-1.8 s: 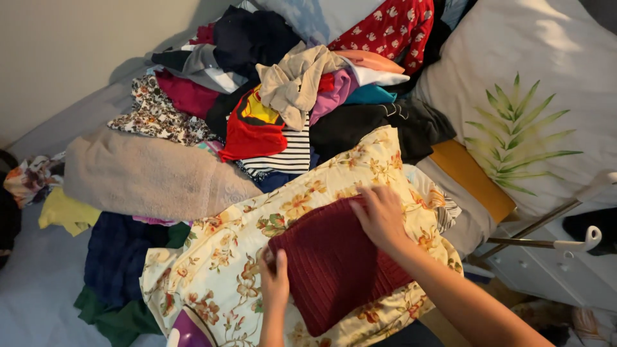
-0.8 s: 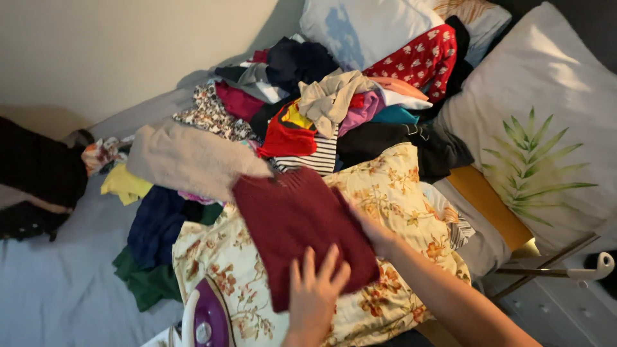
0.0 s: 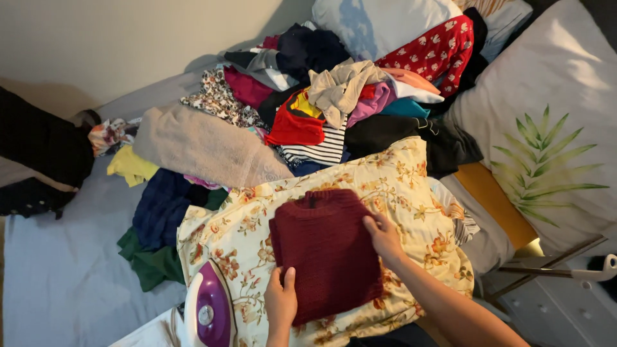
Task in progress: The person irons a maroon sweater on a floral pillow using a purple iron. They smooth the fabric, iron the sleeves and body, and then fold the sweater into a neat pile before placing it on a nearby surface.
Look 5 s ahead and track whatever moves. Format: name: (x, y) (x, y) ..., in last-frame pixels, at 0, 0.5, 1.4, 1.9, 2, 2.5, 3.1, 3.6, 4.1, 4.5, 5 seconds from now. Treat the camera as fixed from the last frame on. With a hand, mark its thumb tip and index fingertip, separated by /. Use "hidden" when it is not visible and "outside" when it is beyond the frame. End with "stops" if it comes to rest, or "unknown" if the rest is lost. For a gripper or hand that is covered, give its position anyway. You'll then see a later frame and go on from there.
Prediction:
purple and white iron: (209, 309) (209, 309) (209, 309) (209, 309) (209, 309) (212, 295) (298, 256) (290, 257) (303, 250) (332, 233) (292, 281)
left hand: (292, 268)/(282, 268) (293, 261)/(279, 260) (291, 246)/(275, 249) (292, 273)/(282, 278) (289, 272)/(277, 272) (218, 290)/(184, 277) (294, 255)/(277, 229) (287, 246)/(281, 225) (311, 244)/(304, 220) (343, 219)/(342, 201) (294, 274)/(289, 251)
right hand: (363, 220)/(361, 218) (353, 219)/(362, 215) (345, 205)/(349, 206) (352, 226)/(360, 217) (352, 225)/(358, 215) (313, 273)/(306, 247) (340, 250)/(332, 228) (342, 253)/(336, 231) (353, 239)/(351, 218) (358, 241)/(358, 219) (349, 258)/(345, 231)

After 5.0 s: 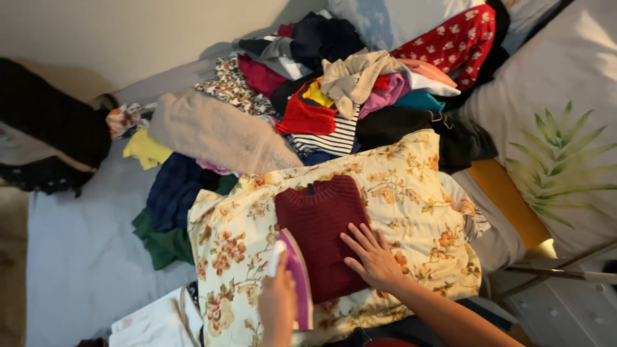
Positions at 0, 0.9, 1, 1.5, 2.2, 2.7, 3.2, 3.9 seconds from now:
purple and white iron: (290, 280) (254, 253) (260, 245) (297, 275) (296, 287) (298, 258) (252, 289) (252, 277)
left hand: (290, 274)/(287, 251) (263, 230)/(253, 212) (267, 228)/(258, 212) (303, 266)/(306, 255) (298, 279)/(302, 267) (307, 260)/(310, 247) (257, 268)/(253, 259) (307, 249)/(286, 233)
right hand: (346, 260)/(344, 233) (346, 263)/(343, 236) (347, 262)/(344, 236) (345, 262)/(342, 236) (350, 259)/(342, 238) (351, 259)/(345, 235) (356, 262)/(352, 235) (356, 237)/(363, 228)

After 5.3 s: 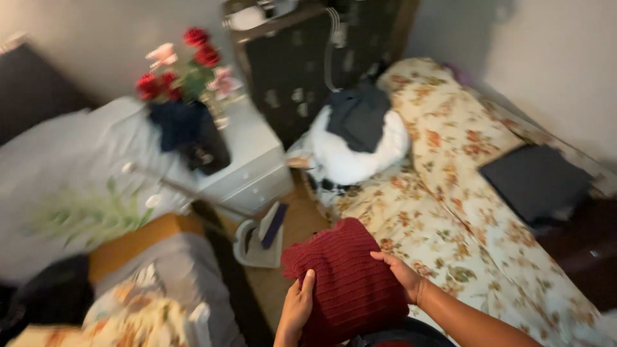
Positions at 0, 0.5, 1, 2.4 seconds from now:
maroon knit sweater: (347, 283) (374, 278) (382, 293) outside
left hand: (309, 272)/(316, 273) (344, 243)/(338, 256) (365, 248)/(350, 256) (367, 324)/(362, 300)
right hand: (372, 256)/(352, 267) (411, 265)/(388, 264) (425, 305)/(406, 298) outside

